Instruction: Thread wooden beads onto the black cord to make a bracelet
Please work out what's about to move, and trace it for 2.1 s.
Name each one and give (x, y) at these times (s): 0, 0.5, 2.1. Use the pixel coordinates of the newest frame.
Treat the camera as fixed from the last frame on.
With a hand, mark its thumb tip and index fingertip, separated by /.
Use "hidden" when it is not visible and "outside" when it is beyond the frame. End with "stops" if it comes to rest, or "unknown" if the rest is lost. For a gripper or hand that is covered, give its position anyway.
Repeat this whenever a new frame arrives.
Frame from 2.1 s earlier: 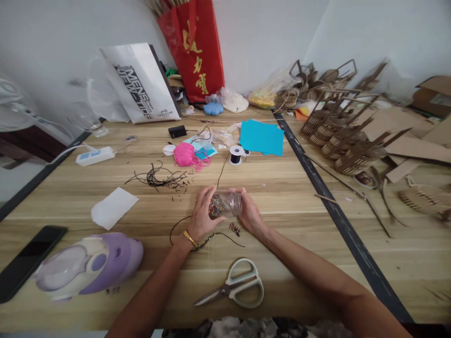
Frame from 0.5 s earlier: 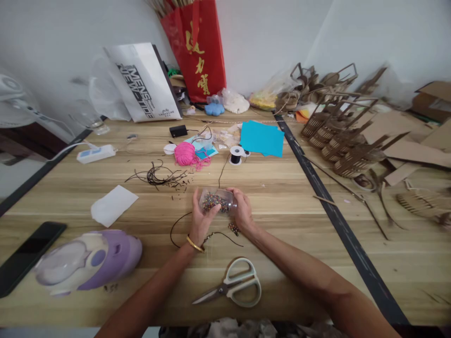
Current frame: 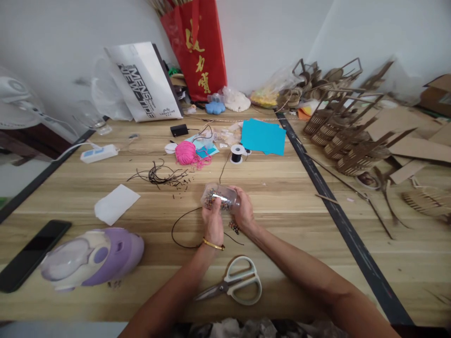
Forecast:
left hand: (219, 197)/(217, 191) (226, 201)/(214, 191) (237, 204)/(215, 191)

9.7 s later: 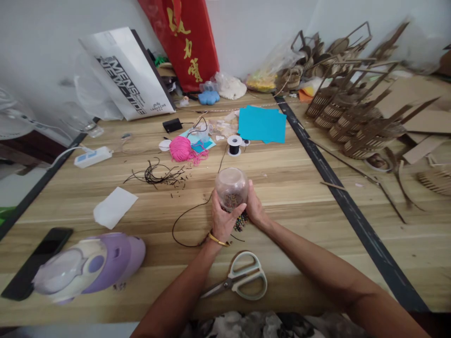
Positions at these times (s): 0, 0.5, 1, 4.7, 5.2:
clear plastic jar: (231, 188) (233, 189) (229, 189) (329, 193) (333, 198)
bunch of multicolored wooden beads: (233, 201) (235, 203) (234, 206) (234, 209) (235, 212)
left hand: (245, 204)/(221, 187) (246, 205)/(223, 187) (242, 203)/(219, 188) (214, 196)/(224, 188) (214, 196)/(223, 188)
right hand: (250, 181)/(233, 182) (251, 181)/(234, 183) (251, 180)/(232, 181) (327, 196)/(338, 176) (334, 200)/(341, 176)

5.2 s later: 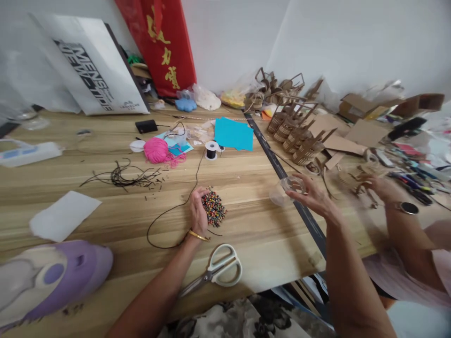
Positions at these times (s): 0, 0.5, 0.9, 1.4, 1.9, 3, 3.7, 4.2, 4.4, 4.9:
left hand: (195, 194)/(202, 188) (191, 192)/(201, 187) (197, 190)/(203, 184) (212, 195)/(212, 187) (208, 197)/(210, 189) (192, 191)/(198, 187) (203, 212)/(206, 210) (203, 232)/(203, 233) (207, 232)/(206, 234) (208, 230)/(207, 234)
right hand: (287, 192)/(290, 175) (229, 195)/(221, 181) (209, 209)/(200, 191) (208, 221)/(201, 202) (209, 225)/(200, 202) (228, 183)/(209, 194) (225, 266)/(218, 259) (233, 272)/(226, 271) (230, 276)/(227, 270) (218, 240)/(216, 243)

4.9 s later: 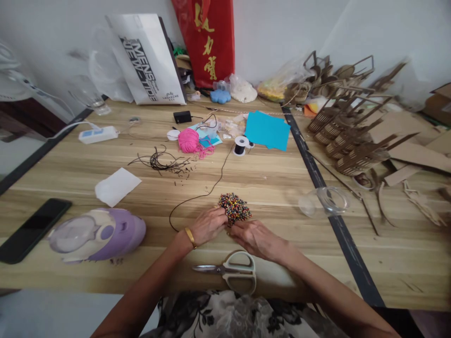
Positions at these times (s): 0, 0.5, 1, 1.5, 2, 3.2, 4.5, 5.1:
left hand: (227, 224)/(225, 228) (221, 218)/(218, 220) (225, 214)/(225, 211) (223, 214)/(224, 211) (213, 217)/(214, 215) (231, 210)/(231, 210) (230, 207)/(229, 209) (230, 206)/(229, 208)
right hand: (235, 237)/(233, 239) (233, 237)/(229, 239) (234, 207)/(232, 203) (231, 206)/(231, 209) (234, 203)/(233, 205) (234, 211)/(229, 209) (235, 208)/(232, 207) (236, 208)/(232, 207)

